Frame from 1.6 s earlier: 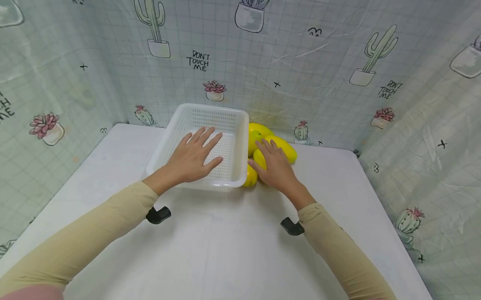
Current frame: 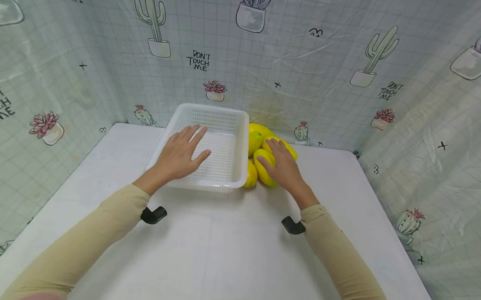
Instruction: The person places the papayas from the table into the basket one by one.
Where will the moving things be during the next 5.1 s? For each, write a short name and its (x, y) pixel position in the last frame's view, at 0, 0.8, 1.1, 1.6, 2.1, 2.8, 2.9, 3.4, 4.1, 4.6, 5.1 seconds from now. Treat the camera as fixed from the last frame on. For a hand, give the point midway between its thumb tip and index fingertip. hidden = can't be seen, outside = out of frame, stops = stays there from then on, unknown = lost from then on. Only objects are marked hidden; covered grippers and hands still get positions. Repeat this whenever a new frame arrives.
left hand: (206, 141) (196, 137) (193, 135) (188, 134) (183, 133) unknown

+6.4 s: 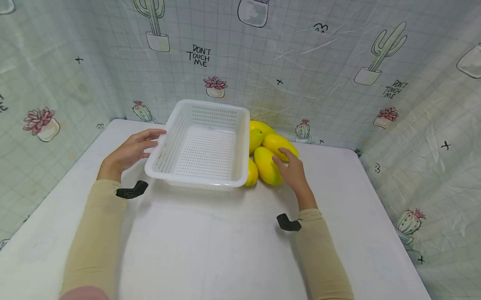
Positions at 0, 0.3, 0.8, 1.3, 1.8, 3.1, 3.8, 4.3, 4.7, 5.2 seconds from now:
yellow papaya: (268, 166) (268, 166) (268, 166) (268, 166) (268, 166) (268, 165) (269, 163) (270, 159) (270, 155) (269, 154)
right hand: (274, 153) (274, 154) (276, 156) (276, 157) (273, 159) (269, 163) (270, 160) (273, 156) (273, 153) (272, 151)

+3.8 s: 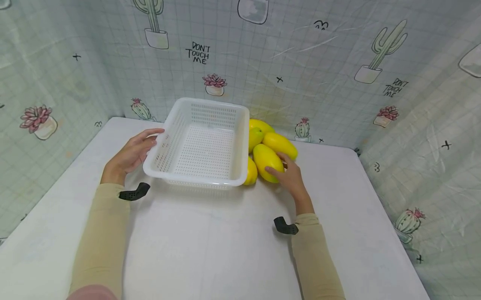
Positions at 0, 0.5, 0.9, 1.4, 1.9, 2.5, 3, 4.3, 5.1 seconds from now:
yellow papaya: (268, 163) (270, 158) (270, 155) (269, 153) (268, 152) (267, 151) (265, 150) (261, 148) (257, 146)
right hand: (270, 160) (272, 155) (273, 152) (272, 151) (272, 150) (271, 149) (270, 149) (266, 146) (262, 143)

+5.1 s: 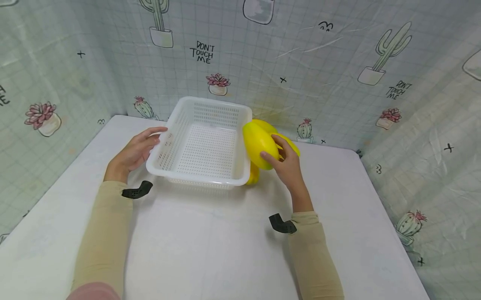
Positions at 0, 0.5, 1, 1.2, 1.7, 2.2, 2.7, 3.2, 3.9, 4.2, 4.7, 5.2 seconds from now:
yellow papaya: (260, 146) (256, 144) (253, 144) (251, 143) (244, 142) (241, 143) (238, 143) (235, 140) (232, 141) (230, 141) (229, 142) (226, 144)
right hand: (265, 143) (263, 142) (260, 141) (259, 141) (254, 139) (250, 139) (247, 139) (244, 138) (240, 139) (239, 139) (236, 140) (233, 141)

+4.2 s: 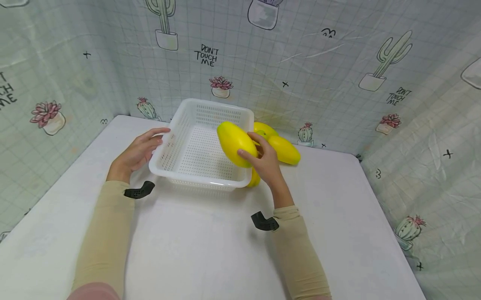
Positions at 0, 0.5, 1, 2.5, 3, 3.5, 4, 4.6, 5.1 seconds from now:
yellow papaya: (237, 144) (235, 145) (233, 147) (214, 165) stops
right hand: (241, 141) (239, 142) (236, 143) (239, 145) (242, 146) (246, 147) (251, 150) (256, 151) (258, 154)

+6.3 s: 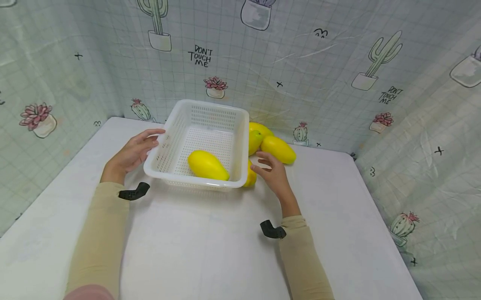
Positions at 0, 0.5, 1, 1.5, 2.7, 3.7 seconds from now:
right hand: (252, 160) (251, 162) (249, 164) (248, 165) (245, 167) (245, 168)

